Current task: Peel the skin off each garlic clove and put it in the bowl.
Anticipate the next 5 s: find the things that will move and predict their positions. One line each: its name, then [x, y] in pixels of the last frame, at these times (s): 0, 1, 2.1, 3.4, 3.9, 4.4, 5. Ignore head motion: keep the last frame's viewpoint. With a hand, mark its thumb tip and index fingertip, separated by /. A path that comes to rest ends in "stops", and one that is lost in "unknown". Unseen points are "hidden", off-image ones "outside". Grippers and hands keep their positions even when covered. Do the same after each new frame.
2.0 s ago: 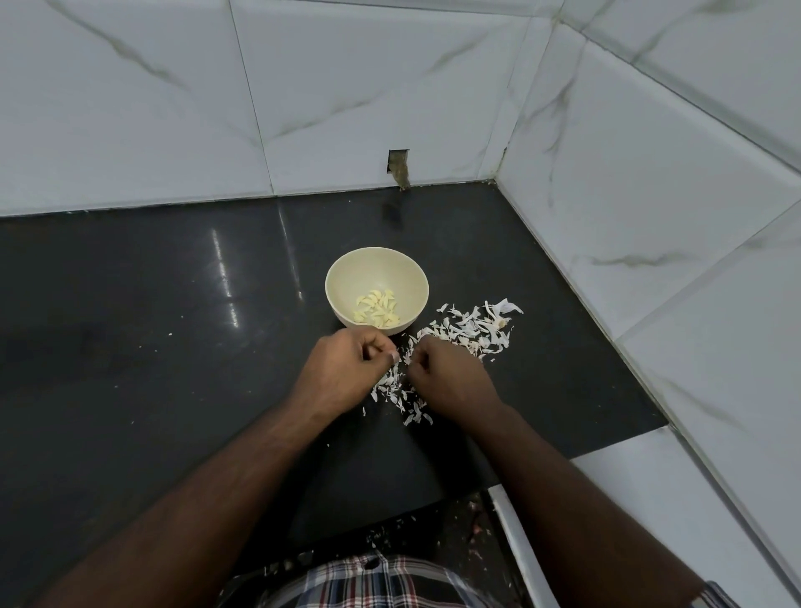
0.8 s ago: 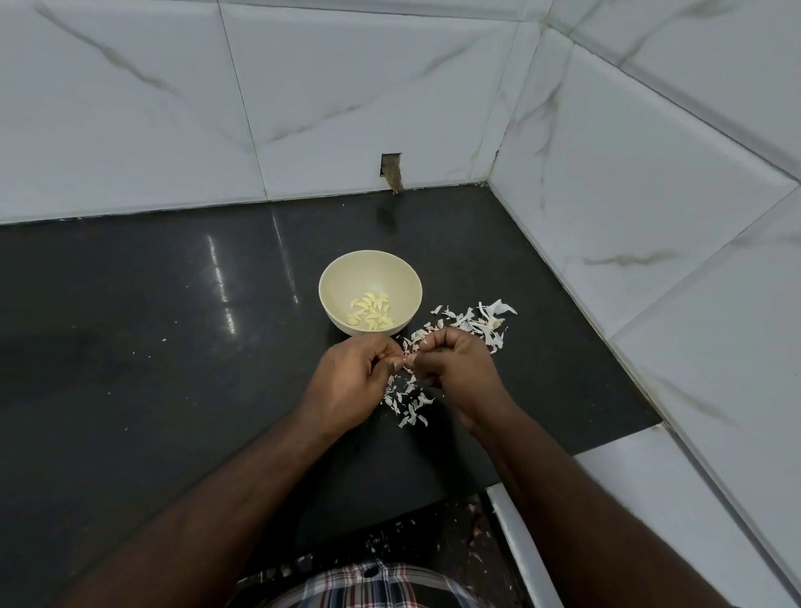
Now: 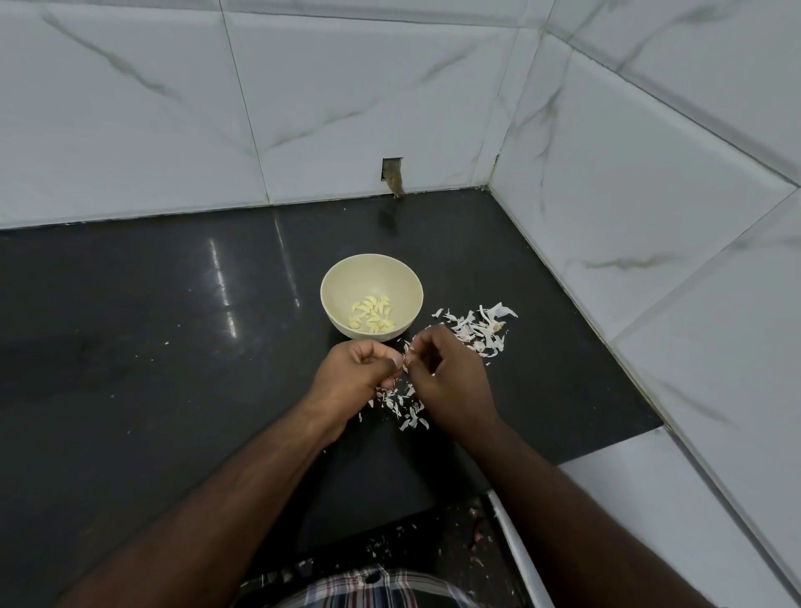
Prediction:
left hand: [396, 362]/[401, 365] [397, 356]/[404, 357] [399, 351]/[403, 353] [393, 353]/[399, 359] [398, 353]/[399, 359] [392, 360]/[404, 348] [394, 353]/[398, 358]
right hand: [412, 358]/[414, 356] [408, 353]/[412, 341] [414, 351]/[409, 341] [406, 352]/[407, 358] [406, 357]/[399, 338] [417, 353]/[413, 343] [401, 356]/[399, 346]

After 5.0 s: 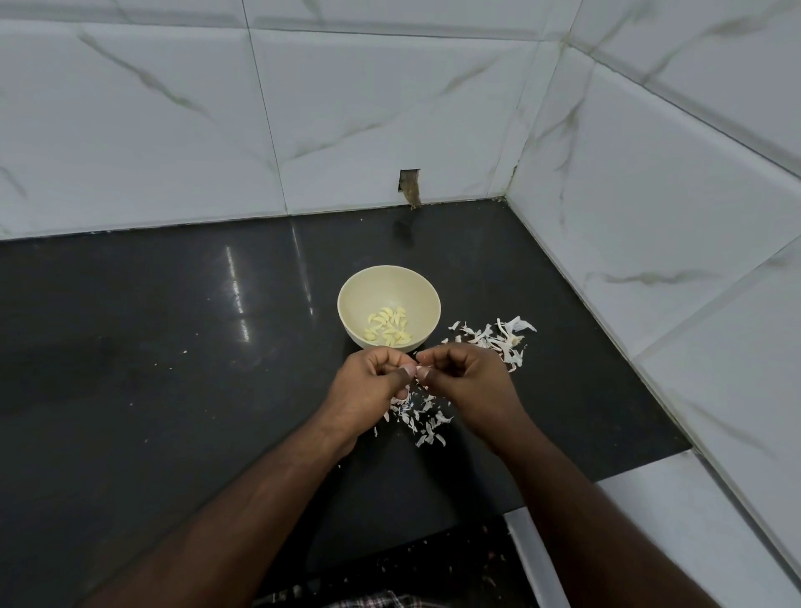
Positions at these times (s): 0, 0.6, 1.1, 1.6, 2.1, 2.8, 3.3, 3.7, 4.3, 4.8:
left hand: [411, 368]/[415, 374] [414, 360]/[421, 369] [410, 372]/[415, 379] [411, 377]/[416, 383] [412, 372]/[418, 380] [420, 375]/[423, 377] [410, 359]/[408, 389] [415, 370]/[424, 366] [414, 365]/[416, 361] [414, 366]/[417, 365]
right hand: [418, 372]/[417, 361] [423, 366]/[421, 371] [420, 375]/[421, 378] [428, 377]/[423, 380] [425, 373]/[427, 382] [428, 378]/[423, 392] [421, 374]/[425, 380] [421, 373]/[422, 385] [419, 365]/[422, 376] [418, 368]/[419, 379]

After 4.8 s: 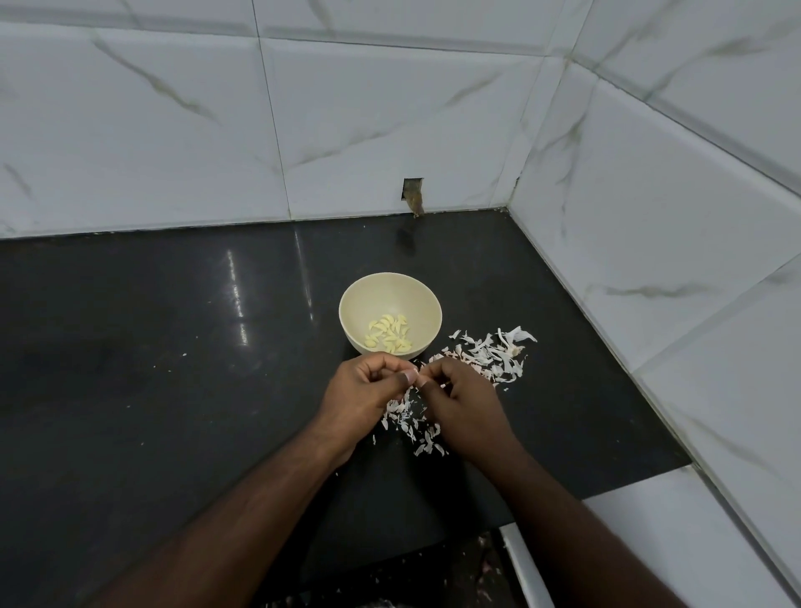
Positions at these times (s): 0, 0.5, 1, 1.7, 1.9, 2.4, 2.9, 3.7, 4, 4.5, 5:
left hand: [415, 374]/[417, 373] [414, 385]/[412, 380] [417, 371]/[421, 368] [416, 380]/[422, 379] [413, 379]/[420, 380] [419, 386]/[421, 383] [415, 384]/[415, 393] [413, 384]/[422, 383] [415, 384]/[426, 378] [406, 377]/[411, 373] [413, 389]/[409, 371]
right hand: [419, 376]/[420, 388] [430, 375]/[426, 380] [429, 375]/[427, 380] [424, 383]/[422, 388] [428, 379]/[420, 386] [425, 386]/[424, 397] [422, 387]/[424, 398] [425, 392]/[424, 396] [427, 392]/[423, 395] [426, 386]/[428, 394] [416, 384]/[415, 388]

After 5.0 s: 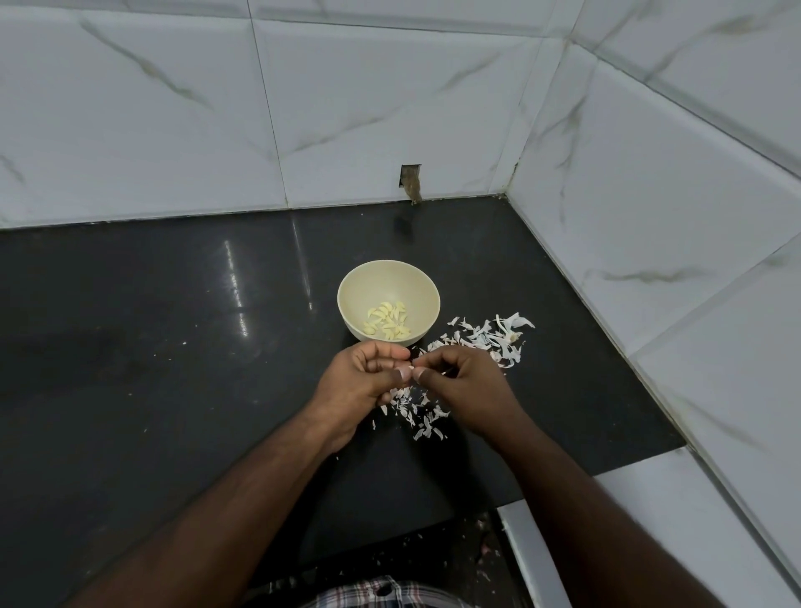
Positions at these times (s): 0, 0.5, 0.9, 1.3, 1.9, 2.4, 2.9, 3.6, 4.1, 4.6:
left hand: [411, 374]/[408, 356] [415, 375]/[408, 355] [418, 376]/[412, 359] [413, 369]/[406, 355] [408, 366]/[408, 361] [412, 361]/[418, 357] [417, 369]/[418, 371] [407, 365]/[414, 365] [414, 367]/[419, 368] [415, 373]/[420, 375]
right hand: [415, 369]/[414, 372] [424, 376]/[422, 377] [425, 378]/[420, 381] [425, 359]/[416, 365] [419, 370]/[423, 350] [429, 362]/[433, 354] [424, 371]/[428, 361] [416, 372]/[424, 357] [424, 378]/[431, 357] [415, 371]/[422, 358]

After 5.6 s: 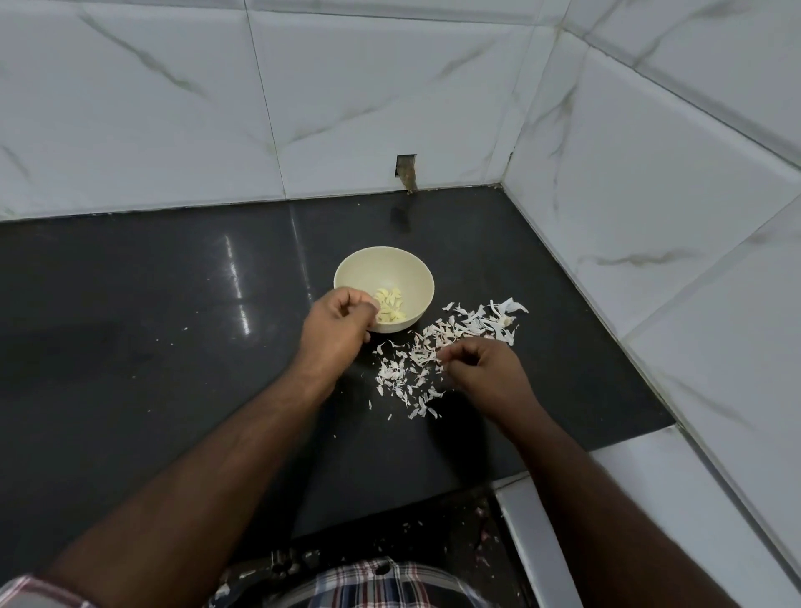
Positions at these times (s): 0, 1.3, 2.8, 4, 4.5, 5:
small garlic clove: hidden [389, 376] [408, 372] [408, 363] stops
left hand: [369, 306]/[376, 309] [382, 375]/[396, 371] [401, 371]/[405, 378] [399, 361]/[402, 365] [401, 355]/[411, 366] [400, 367]/[407, 357]
right hand: [447, 364]/[440, 363] [449, 364]/[442, 359] [414, 373]/[411, 372] [414, 375]/[411, 369] [414, 365]/[405, 348] [417, 360]/[416, 346]

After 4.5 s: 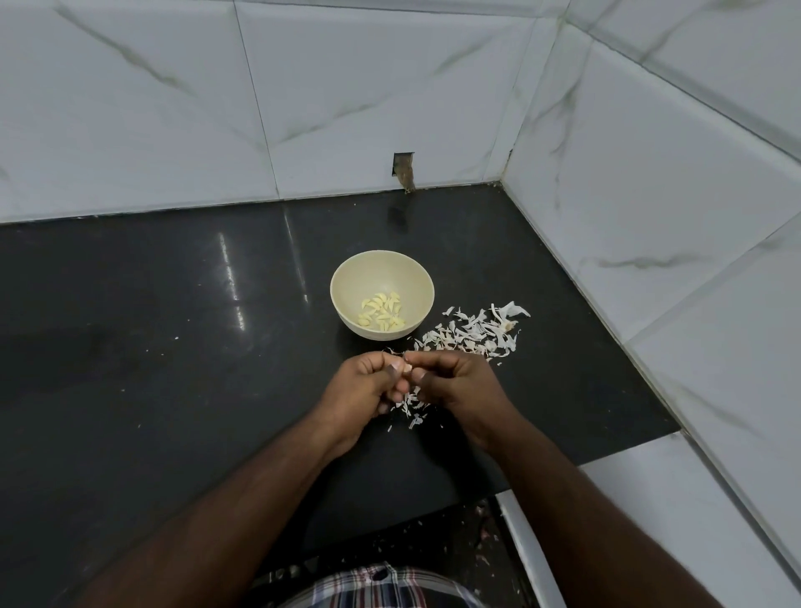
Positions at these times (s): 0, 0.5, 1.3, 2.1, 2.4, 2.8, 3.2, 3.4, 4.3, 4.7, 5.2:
left hand: [400, 364]/[411, 376] [399, 376]/[406, 366] [418, 389]/[415, 375] [408, 368]/[406, 371] [405, 367]/[406, 375] [401, 375]/[404, 383] [401, 371]/[410, 378] [400, 366]/[402, 373] [398, 358]/[402, 365] [397, 371]/[401, 374] [401, 370]/[404, 378]
right hand: [413, 374]/[403, 357] [416, 370]/[415, 355] [411, 362]/[420, 375] [406, 379]/[417, 368] [406, 379]/[418, 367] [408, 377]/[412, 365] [412, 370]/[411, 362] [415, 368]/[416, 358] [407, 360]/[407, 365] [406, 369]/[408, 371] [408, 370]/[409, 372]

